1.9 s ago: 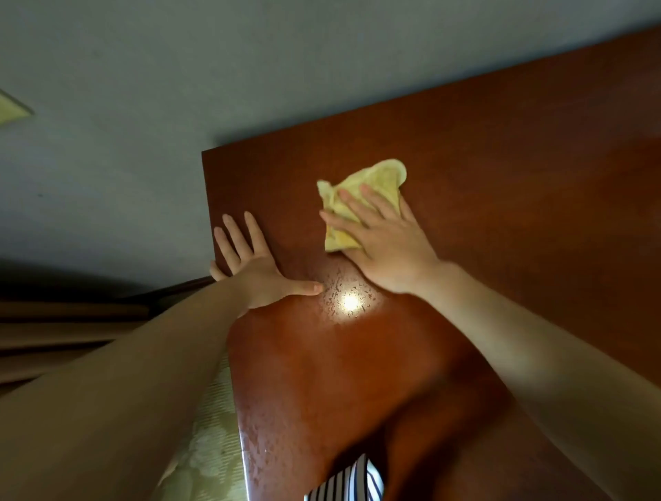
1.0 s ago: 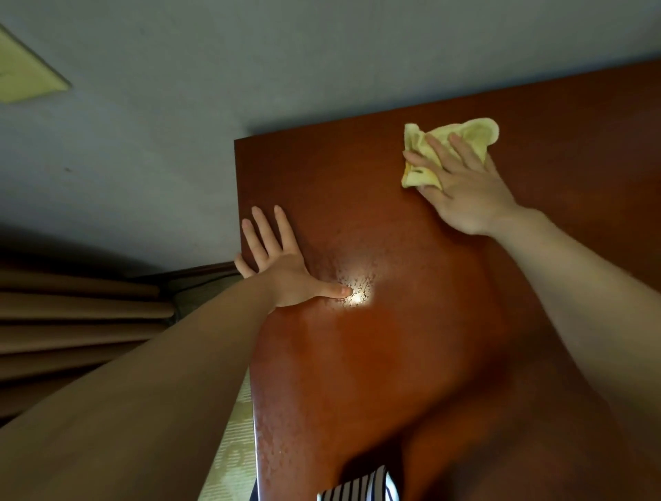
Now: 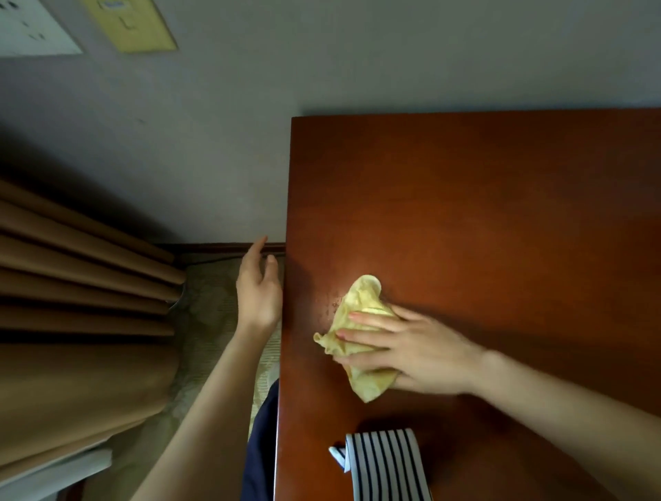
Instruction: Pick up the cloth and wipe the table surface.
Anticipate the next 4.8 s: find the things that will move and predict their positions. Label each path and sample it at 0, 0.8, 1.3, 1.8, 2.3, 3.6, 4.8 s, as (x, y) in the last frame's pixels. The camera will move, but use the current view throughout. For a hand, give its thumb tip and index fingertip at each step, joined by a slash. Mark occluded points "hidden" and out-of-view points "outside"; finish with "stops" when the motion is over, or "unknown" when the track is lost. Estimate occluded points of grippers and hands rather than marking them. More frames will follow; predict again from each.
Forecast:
yellow cloth: (359, 336) (306, 185) (299, 343) (424, 434) (358, 395) (380, 432) (429, 263)
left hand: (268, 256)/(262, 234) (261, 277)/(273, 264) (268, 404)/(271, 364) (283, 463)/(270, 405) outside/(271, 476) (292, 492)/(287, 424) (332, 397)/(340, 365)
right hand: (373, 383)/(336, 354) (286, 217)/(278, 189) (291, 398)/(268, 358) (426, 487)/(394, 429) (309, 432)/(312, 382) (337, 483)/(335, 430) (390, 288)/(386, 255)

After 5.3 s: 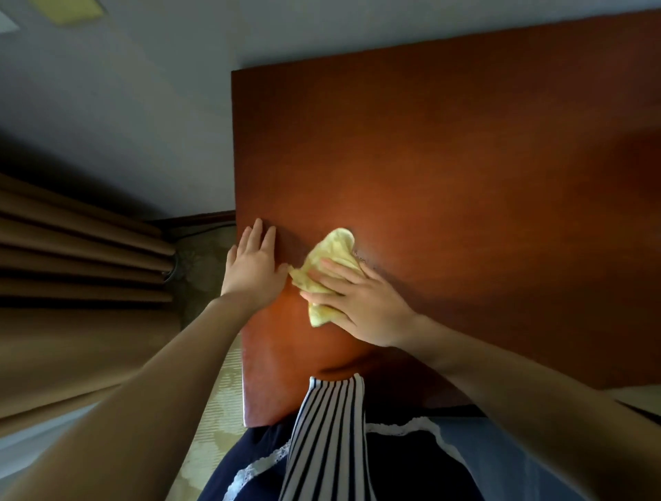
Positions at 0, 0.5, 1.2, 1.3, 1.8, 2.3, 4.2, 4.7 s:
yellow cloth: (325, 272) (414, 170) (297, 158) (303, 176) (402, 238) (378, 126) (378, 107) (366, 102)
left hand: (285, 256)/(270, 219) (285, 235)/(283, 205) (274, 245)/(283, 205) (270, 244)/(282, 204) (264, 249)/(284, 205) (259, 249)/(283, 203) (307, 203)/(293, 175) (304, 213)/(298, 176)
right hand: (331, 311)/(314, 293) (401, 201)/(388, 175) (285, 195)/(274, 173) (293, 212)/(281, 192) (408, 271)/(384, 250) (352, 152)/(345, 132) (351, 141)/(346, 113) unknown

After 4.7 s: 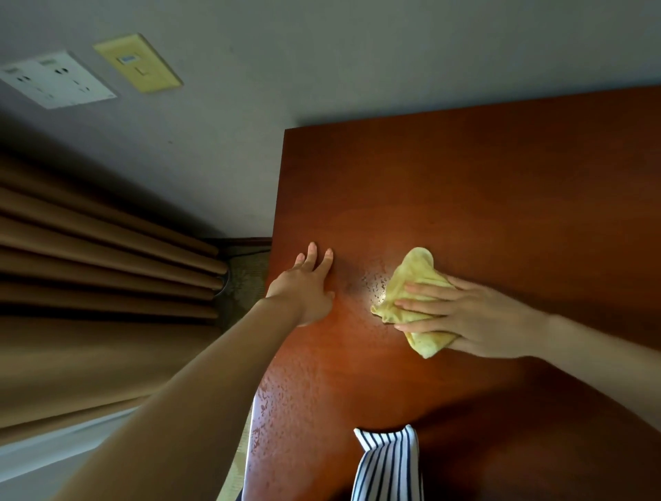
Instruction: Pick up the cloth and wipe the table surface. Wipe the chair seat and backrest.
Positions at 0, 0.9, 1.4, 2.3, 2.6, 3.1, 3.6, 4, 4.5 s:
yellow cloth: (413, 171) (392, 161) (388, 270) (310, 486) outside outside outside outside outside
left hand: (332, 284)/(332, 243) (320, 295)/(329, 248) (308, 334)/(323, 291) (274, 470)/(310, 441) (325, 492)/(374, 473) outside (458, 479)/(510, 472) (373, 462)/(421, 461) outside

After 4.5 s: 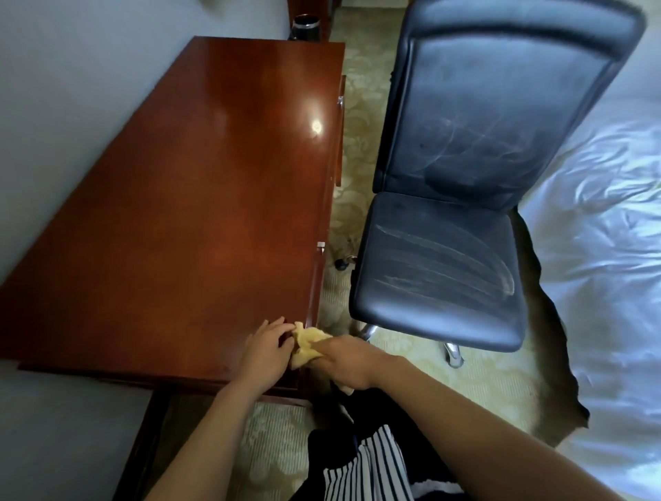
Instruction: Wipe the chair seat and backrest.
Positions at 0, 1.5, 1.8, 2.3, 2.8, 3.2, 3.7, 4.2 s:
yellow cloth: (308, 344) outside (638, 202) (543, 166) (542, 218) (559, 250) (513, 242) (458, 251)
left hand: (297, 333)/(303, 322) outside (615, 173)/(618, 179) (513, 156)/(521, 156) (535, 213)/(533, 207) (577, 268)/(561, 263) (522, 259)/(507, 253) (459, 276)/(445, 265)
right hand: (314, 355)/(314, 358) outside (645, 208)/(656, 166) (547, 199)/(541, 152) (536, 225)/(535, 222) (558, 250)/(555, 247) (511, 240)/(505, 238) (457, 247)/(455, 247)

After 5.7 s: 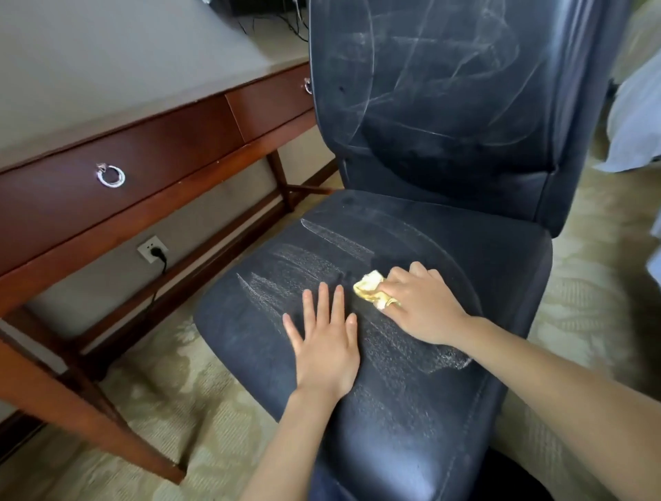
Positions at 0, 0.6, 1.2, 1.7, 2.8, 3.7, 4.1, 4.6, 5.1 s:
yellow cloth: (376, 290) (461, 289) (376, 330) (447, 320) (385, 419) (322, 392) (355, 453) (253, 336) (320, 461)
left hand: (346, 309)/(334, 280) (344, 323)/(337, 297) (332, 325)/(329, 305) (334, 328)/(329, 306) (316, 335)/(316, 313) outside/(299, 436) outside/(285, 437) outside/(280, 436) outside/(291, 434)
right hand: (374, 299)/(372, 287) (472, 301)/(461, 288) (385, 346)/(362, 324) (468, 333)/(446, 311) (421, 417)/(376, 423) (355, 389)/(317, 406) (381, 429)/(348, 459) (268, 336)/(250, 334) (355, 461)/(329, 479)

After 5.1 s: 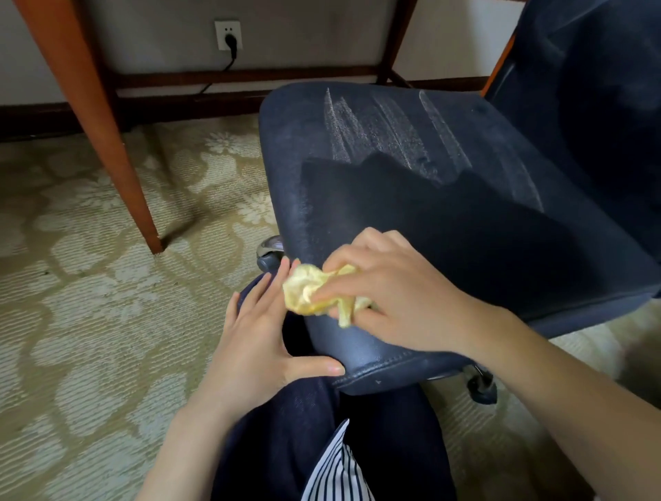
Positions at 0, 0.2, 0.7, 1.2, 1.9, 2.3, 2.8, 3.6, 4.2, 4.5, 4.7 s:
yellow cloth: (320, 291) (347, 332) (287, 186) (283, 292) (451, 265) (377, 204) (417, 337) (497, 244) (327, 241) (351, 238) (374, 239)
left hand: (347, 374)/(304, 254) (339, 383)/(300, 258) (331, 370)/(284, 261) (242, 313)/(251, 269) (316, 306)/(325, 250) (307, 299)/(319, 249) (353, 292)/(351, 249) (384, 322)/(381, 281) (448, 380)/(420, 335) (417, 299)/(427, 287) (332, 223)/(343, 216)
right hand: (351, 312)/(319, 309) (380, 341)/(341, 339) (296, 191)/(280, 184) (301, 303)/(286, 306) (434, 262)/(413, 245) (384, 218)/(366, 200) (433, 356)/(427, 321) (494, 252)/(484, 235) (336, 246)/(307, 243) (372, 251)/(336, 240) (376, 256)/(359, 242)

